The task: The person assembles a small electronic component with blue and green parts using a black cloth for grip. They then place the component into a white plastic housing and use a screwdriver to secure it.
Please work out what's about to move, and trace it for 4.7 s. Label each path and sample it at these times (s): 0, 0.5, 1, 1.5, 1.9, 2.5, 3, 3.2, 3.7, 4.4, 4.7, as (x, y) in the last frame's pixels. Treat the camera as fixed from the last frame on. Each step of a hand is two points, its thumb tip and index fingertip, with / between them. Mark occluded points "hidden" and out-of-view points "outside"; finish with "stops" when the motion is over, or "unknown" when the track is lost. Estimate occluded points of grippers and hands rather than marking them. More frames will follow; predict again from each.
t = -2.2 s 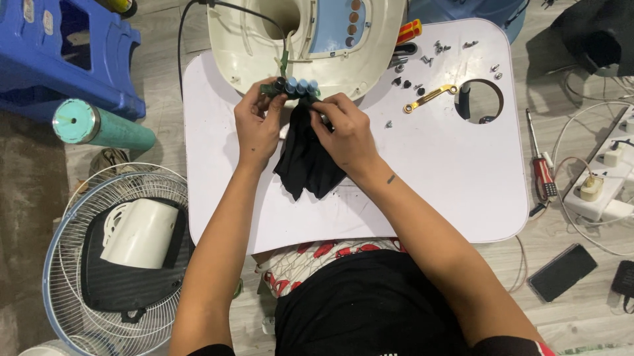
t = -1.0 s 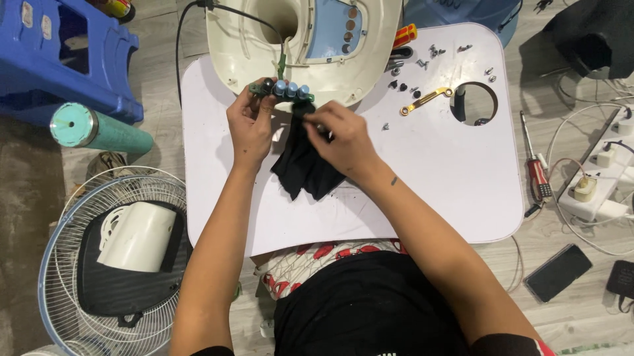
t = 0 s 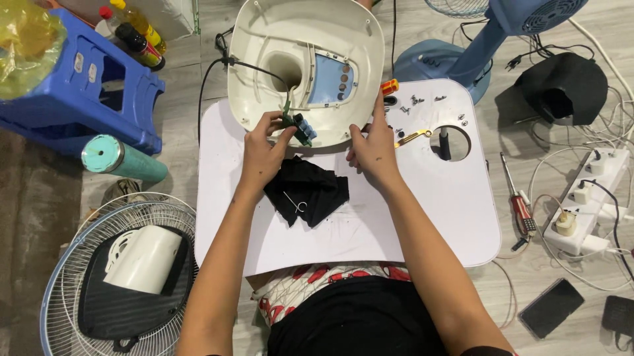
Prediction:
green switch assembly with blue buttons: (299, 129) (340, 78) (342, 86) (342, 84) (324, 90) (324, 90) (324, 90) (315, 95) (324, 94) (325, 85) (327, 98)
white plastic fan base housing: (306, 71) (307, 71) (307, 75) (307, 75) (306, 76) (285, 76) (281, 83) (280, 85) (281, 81) (281, 78) (282, 83)
left hand: (296, 127)/(289, 117) (337, 82)/(330, 72) (338, 78)/(330, 76) (343, 80)/(335, 69) (253, 56)/(238, 39) (220, 91)/(196, 73) (211, 100)/(193, 88) (208, 102)/(194, 92) (211, 103)/(198, 95) stops
right hand: (354, 125)/(381, 86) (355, 136)/(383, 89) (356, 139)/(381, 93) (356, 138)/(382, 93) (358, 134)/(382, 92) (354, 129)/(375, 88) (333, 122)/(343, 73) (316, 113)/(314, 78) (324, 96)/(328, 74) (321, 85)/(327, 85) (338, 89)/(343, 86)

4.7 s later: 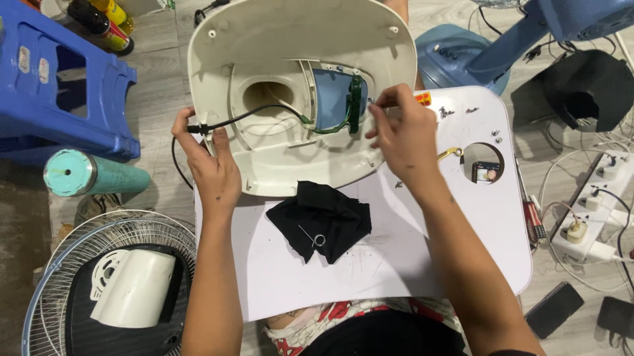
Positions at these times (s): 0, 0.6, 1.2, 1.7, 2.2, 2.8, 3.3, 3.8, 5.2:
white plastic fan base housing: (301, 95) (290, 96) (288, 95) (286, 99) (289, 102) (295, 102) stops
small silver screw: (399, 184) (399, 184) (399, 184) (399, 180) (405, 191) (380, 157) (355, 104) (354, 74) (351, 58)
right hand: (372, 106)/(379, 104) (438, 200)/(437, 192) (425, 199)/(422, 185) (412, 186)/(409, 182) (411, 204)/(420, 189) (384, 159)/(387, 153) (358, 113)/(356, 110) (359, 80)/(356, 77) (359, 58)/(373, 71)

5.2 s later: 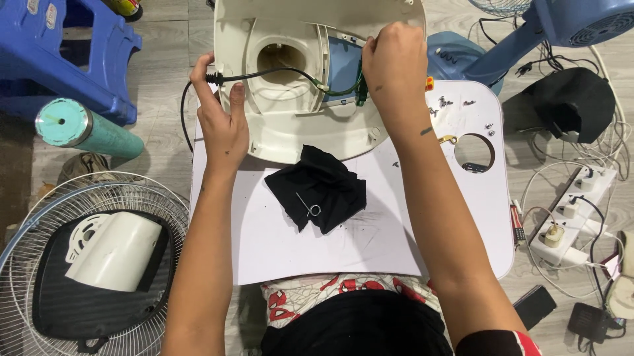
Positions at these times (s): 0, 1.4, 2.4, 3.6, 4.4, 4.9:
white plastic fan base housing: (317, 66) (316, 71) (312, 78) (315, 79) (315, 73) (314, 66)
small silver screw: (395, 164) (395, 164) (373, 113) (360, 106) stops
left hand: (238, 80)/(212, 55) (245, 83)/(210, 57) (228, 81)/(211, 71) (227, 81)/(213, 70) (227, 78)/(212, 66) (226, 77)/(212, 64)
right hand: (376, 40)/(387, 54) (445, 150)/(441, 139) (379, 122)/(376, 108) (362, 113)/(362, 107) stops

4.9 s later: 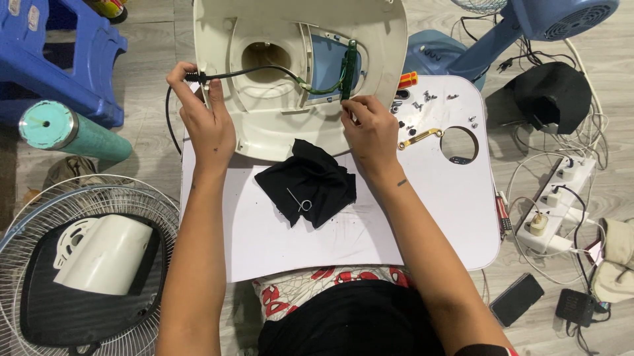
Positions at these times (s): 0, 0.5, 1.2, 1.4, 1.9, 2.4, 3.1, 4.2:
white plastic fan base housing: (299, 65) (298, 64) (298, 61) (296, 62) (287, 60) (295, 60) stops
yellow and red screwdriver: (407, 80) (407, 80) (407, 80) (407, 80) (402, 81) (506, 103) (428, 96) (398, 85)
left hand: (212, 77)/(198, 65) (212, 77)/(198, 66) (211, 78)/(197, 66) (210, 76)/(191, 62) (204, 77)/(181, 54) (209, 79)/(187, 51) stops
right hand: (346, 111)/(345, 103) (343, 105)/(347, 103) (343, 106)/(342, 102) (416, 75)/(411, 70) (406, 84)/(396, 70) (518, 114)/(545, 106) (438, 112)/(457, 112) (377, 95)/(429, 65)

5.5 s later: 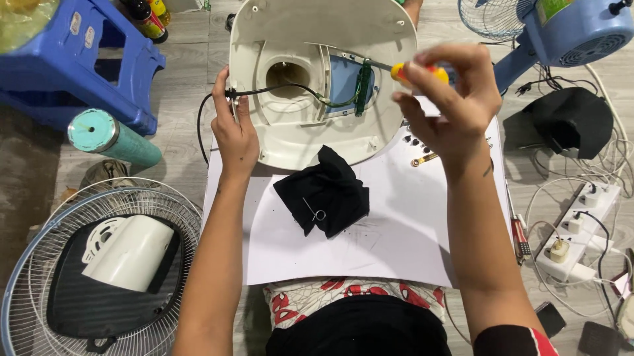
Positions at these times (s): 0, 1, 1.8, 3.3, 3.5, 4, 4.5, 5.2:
white plastic fan base housing: (321, 78) (322, 82) (321, 85) (321, 95) stops
yellow and red screwdriver: (404, 72) (403, 76) (399, 80) (398, 178) (397, 178) (394, 176) (385, 174) (393, 164)
right hand: (391, 85)/(402, 69) (395, 82)/(399, 69) (386, 82)/(398, 64) (391, 201)/(410, 211) (390, 203)/(409, 210) (387, 203)/(404, 211) (380, 204)/(383, 207) (382, 182)/(398, 184)

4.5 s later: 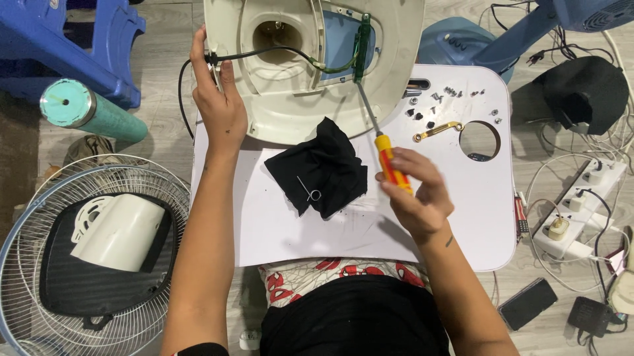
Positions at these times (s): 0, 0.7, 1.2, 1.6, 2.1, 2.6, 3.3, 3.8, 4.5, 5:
yellow and red screwdriver: (384, 146) (393, 134) (399, 130) (397, 132) (394, 131) (391, 134) (390, 133) (385, 136) (381, 135) (428, 140)
right hand: (379, 179)/(381, 182) (381, 155)/(398, 157) (410, 154)/(434, 149) (388, 153)/(405, 151) (400, 148)/(416, 143) (381, 155)/(414, 151) (401, 152)/(419, 160) (384, 157)/(392, 163) (379, 166)/(360, 163) (428, 159)/(469, 156)

